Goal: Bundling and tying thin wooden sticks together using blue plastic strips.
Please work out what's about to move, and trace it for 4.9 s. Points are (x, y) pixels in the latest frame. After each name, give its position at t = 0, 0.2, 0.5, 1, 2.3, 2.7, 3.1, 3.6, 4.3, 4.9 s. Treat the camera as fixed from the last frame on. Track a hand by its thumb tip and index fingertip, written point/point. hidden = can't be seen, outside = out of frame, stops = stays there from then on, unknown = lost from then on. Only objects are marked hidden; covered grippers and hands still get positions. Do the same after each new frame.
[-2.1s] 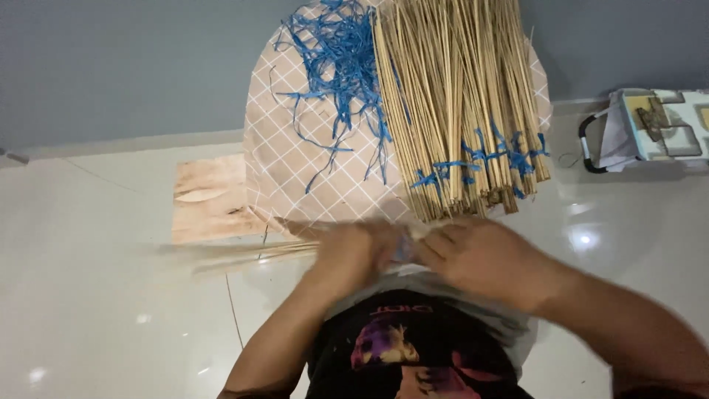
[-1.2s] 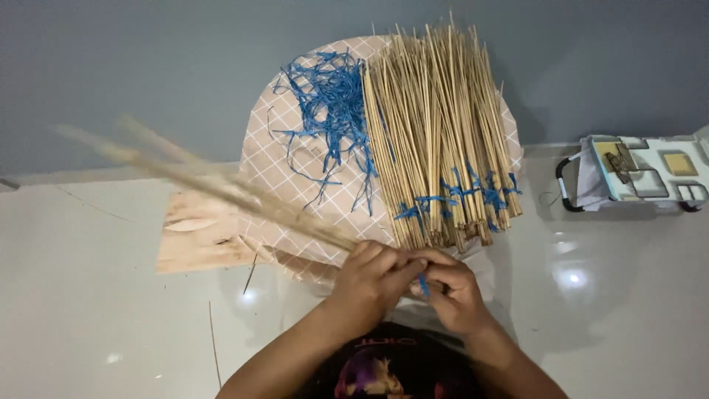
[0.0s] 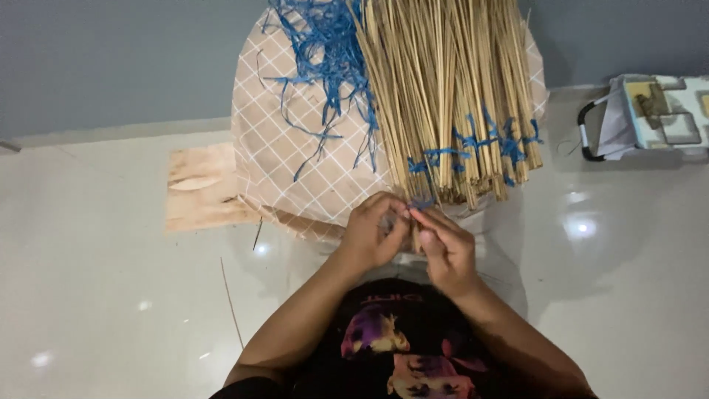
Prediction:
bundle of thin wooden sticks: (388, 127) (387, 136) (389, 141) (392, 144) (394, 148) (399, 150) (401, 148) (388, 142) (385, 141) (379, 155)
blue plastic strip: (417, 207) (412, 215) (413, 217) (417, 216) (412, 236) (420, 234) (419, 224) (411, 225) (409, 221) (407, 254)
left hand: (406, 219)/(408, 213) (403, 210)/(402, 218) (408, 218)/(407, 215) (412, 225)/(414, 221) (408, 232)/(395, 214) (415, 240)/(419, 233) (417, 230)/(417, 223) (407, 231)/(407, 222) (390, 215)/(386, 228) (401, 236)/(410, 228)
right hand: (424, 234)/(417, 211) (416, 222)/(412, 212) (420, 212)/(423, 205) (414, 226)/(412, 214) (423, 228)/(415, 232) (427, 220)/(415, 223) (425, 222)/(421, 219) (418, 224)/(411, 220) (461, 224)/(447, 215) (438, 253)/(434, 236)

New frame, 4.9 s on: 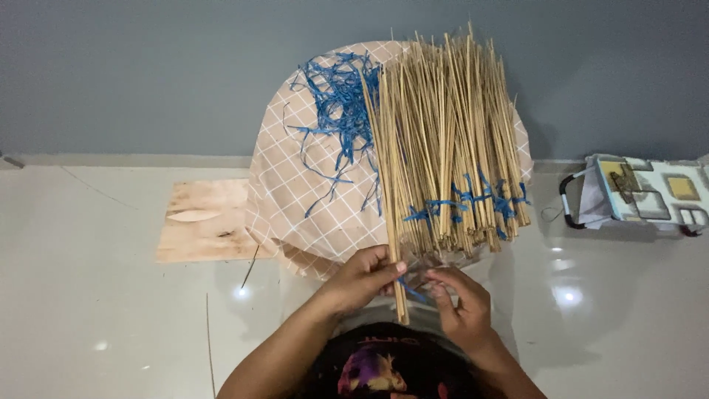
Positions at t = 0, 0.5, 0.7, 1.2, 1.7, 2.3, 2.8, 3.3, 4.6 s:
bundle of thin wooden sticks: (389, 194) (205, 96) (312, 105) (422, 134) (507, 138) (513, 153) stops
blue plastic strip: (407, 287) (421, 271) (426, 265) (438, 252) (512, 201) (525, 210) stops
left hand: (401, 271)/(410, 264) (325, 184)/(321, 174) (342, 201)/(336, 196) (403, 263)/(408, 222) (376, 240)/(378, 230) (371, 236)/(374, 230) (373, 239)/(378, 230) (374, 239)/(379, 229) (384, 224)/(376, 208)
right hand: (435, 290)/(432, 273) (424, 288)/(421, 275) (422, 287)/(420, 277) (457, 275)/(451, 257) (516, 210)/(522, 199) (538, 223)/(545, 213) (420, 274)/(423, 255) (398, 255)/(414, 233) (429, 259)/(438, 247)

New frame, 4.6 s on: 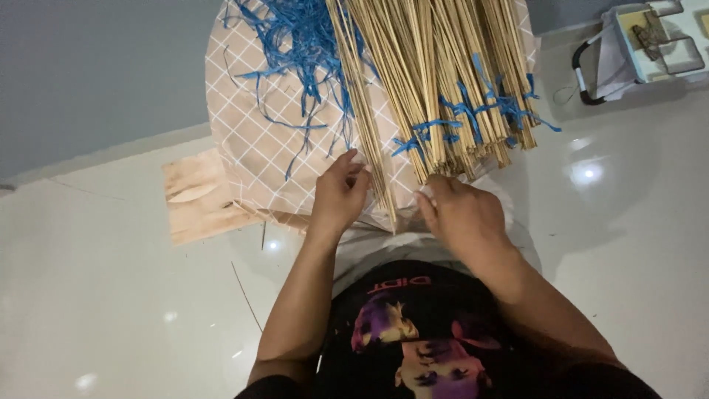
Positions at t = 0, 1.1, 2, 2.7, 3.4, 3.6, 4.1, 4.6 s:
bundle of thin wooden sticks: (360, 111) (361, 114) (361, 110) (358, 118) (294, 66) (260, 77) (196, 65) (151, 128)
left hand: (368, 172)/(357, 154) (359, 169)/(360, 156) (334, 160)/(346, 167) (352, 161)/(356, 162) (328, 117)/(334, 118) (298, 99)/(299, 129) (316, 135)/(328, 167) (258, 161)/(289, 189)
right hand: (425, 200)/(433, 184) (394, 202)/(397, 181) (381, 171)/(377, 149) (378, 178)/(375, 118) (357, 193)/(365, 137) (365, 181)/(373, 138) (370, 176)/(372, 155) (344, 198)/(349, 216)

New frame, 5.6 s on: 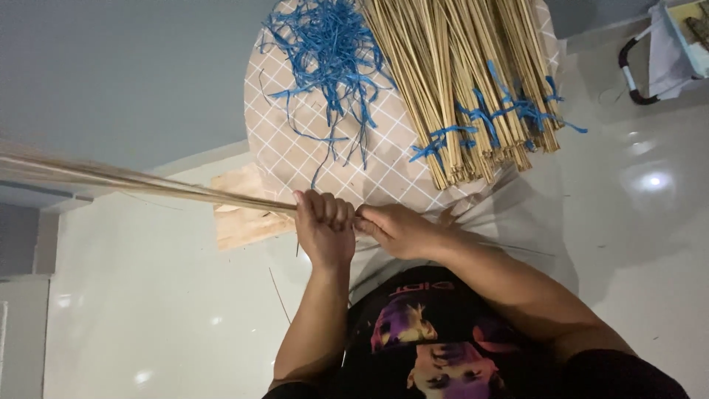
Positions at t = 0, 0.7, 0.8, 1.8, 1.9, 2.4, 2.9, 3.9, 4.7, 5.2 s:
bundle of thin wooden sticks: (194, 193) (198, 215) (200, 233) (236, 186) (240, 197) (287, 216) (285, 248) (300, 225) (320, 222) (317, 247)
blue plastic strip: hidden hidden hidden hidden hidden hidden hidden hidden (380, 184) (427, 229)
left hand: (290, 193)/(314, 220) (286, 199)/(314, 229) (283, 202)/(312, 231) (255, 172)/(273, 200) (211, 177)/(237, 204) (327, 239)/(337, 225) (351, 204)/(355, 198) (364, 173)/(358, 177) (366, 187)/(385, 189) (410, 223)/(426, 208)
right hand: (360, 220)/(365, 230) (361, 222)/(356, 228) (379, 194)/(369, 171) (375, 224)/(390, 234) (375, 220)/(391, 234) (380, 218)/(392, 220) (378, 187)/(384, 167) outside (402, 185)/(409, 190) (457, 240)/(444, 236)

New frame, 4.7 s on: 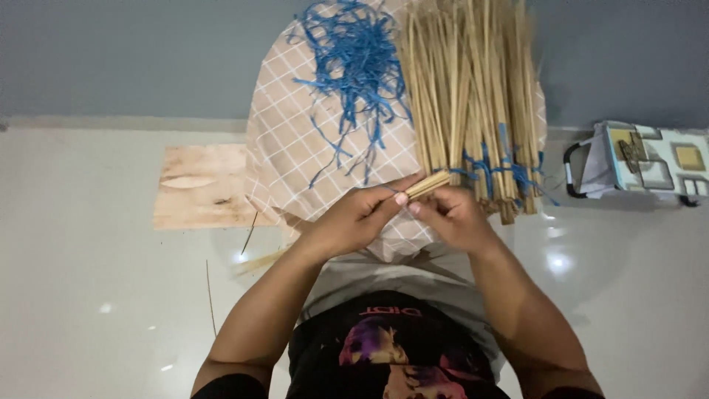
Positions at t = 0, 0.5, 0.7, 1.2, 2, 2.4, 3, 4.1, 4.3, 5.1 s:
bundle of thin wooden sticks: (343, 224) (323, 249) (352, 257) (319, 244) (328, 271) (304, 245) (374, 184) (411, 152) (412, 162) (416, 172)
blue plastic strip: (403, 203) (435, 256) (453, 266) (408, 251) (421, 290) (406, 236) (436, 229) (432, 223) (429, 224) (428, 236)
left hand: (404, 202)/(415, 209) (424, 247)/(435, 236) (440, 287)/(441, 284) (404, 242)/(411, 226) (413, 289)/(420, 271) (401, 240)/(406, 226) (434, 233)/(446, 220) (430, 230)/(434, 221) (428, 232)/(429, 227) (430, 241)/(432, 234)
right hand: (415, 209)/(420, 216) (462, 273)/(450, 267) (475, 246)/(461, 255) (419, 262)/(405, 251) (440, 254)/(436, 258) (416, 259)/(403, 248) (435, 239)/(424, 241) (441, 259)/(430, 228) (435, 245)/(433, 230) (432, 235)/(430, 227)

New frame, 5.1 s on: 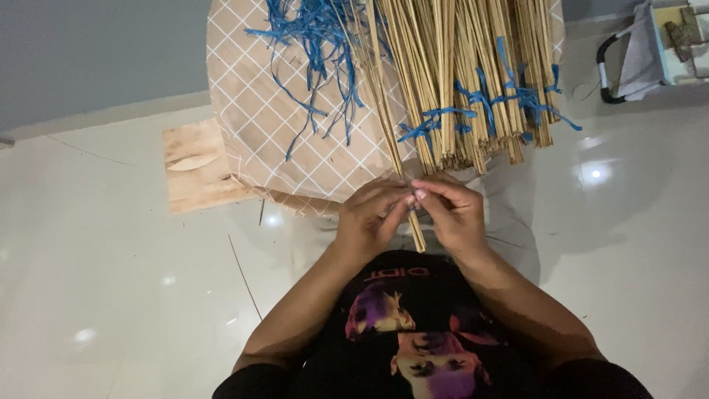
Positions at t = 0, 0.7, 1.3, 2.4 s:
blue plastic strip: (411, 195) (406, 216) (409, 196) (408, 204)
left hand: (411, 201)/(413, 193) (406, 207)/(395, 192) (407, 209)/(415, 189) (371, 198)/(369, 199)
right hand: (418, 192)/(413, 183) (416, 207)/(412, 206) (416, 200)/(412, 199) (443, 205)/(441, 207)

